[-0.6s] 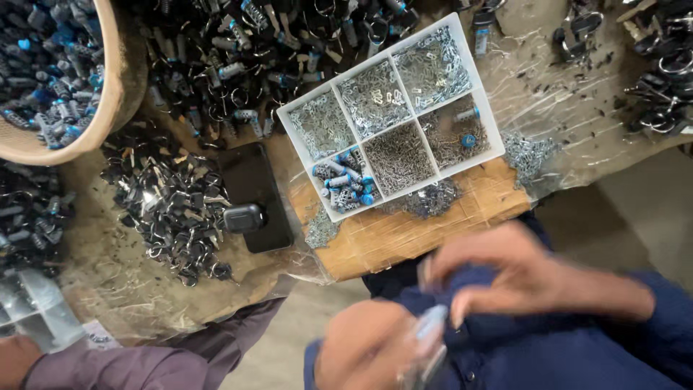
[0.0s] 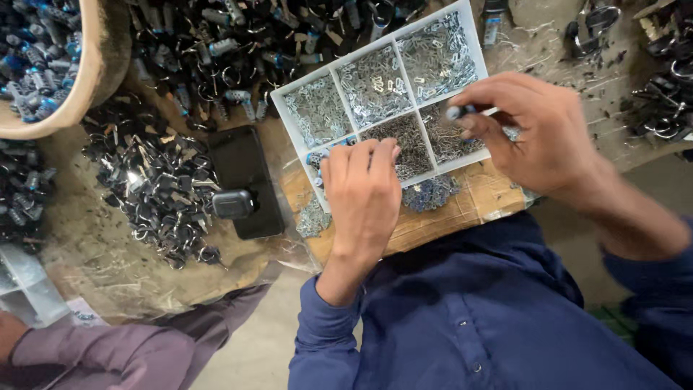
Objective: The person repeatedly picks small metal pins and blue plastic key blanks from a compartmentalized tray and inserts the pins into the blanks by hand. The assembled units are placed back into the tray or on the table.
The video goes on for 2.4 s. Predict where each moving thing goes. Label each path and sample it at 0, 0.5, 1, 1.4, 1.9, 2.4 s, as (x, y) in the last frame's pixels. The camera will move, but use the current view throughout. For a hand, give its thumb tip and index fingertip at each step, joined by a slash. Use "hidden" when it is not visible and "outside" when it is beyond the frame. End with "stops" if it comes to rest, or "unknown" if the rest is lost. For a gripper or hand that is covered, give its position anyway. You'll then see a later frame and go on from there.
metal lock cylinder with blue cap: (460, 112) (441, 133) (434, 151) (433, 154) (431, 158) (440, 137)
left hand: (397, 152)/(391, 145) (408, 151)/(405, 142) (428, 154)/(423, 146) (420, 158)/(418, 150) (422, 167)/(409, 161) (420, 145)/(412, 141)
right hand: (469, 121)/(459, 106) (451, 129)/(435, 113) (440, 159)/(442, 136) (440, 162)/(442, 139) (437, 169)/(438, 150) (445, 149)/(447, 121)

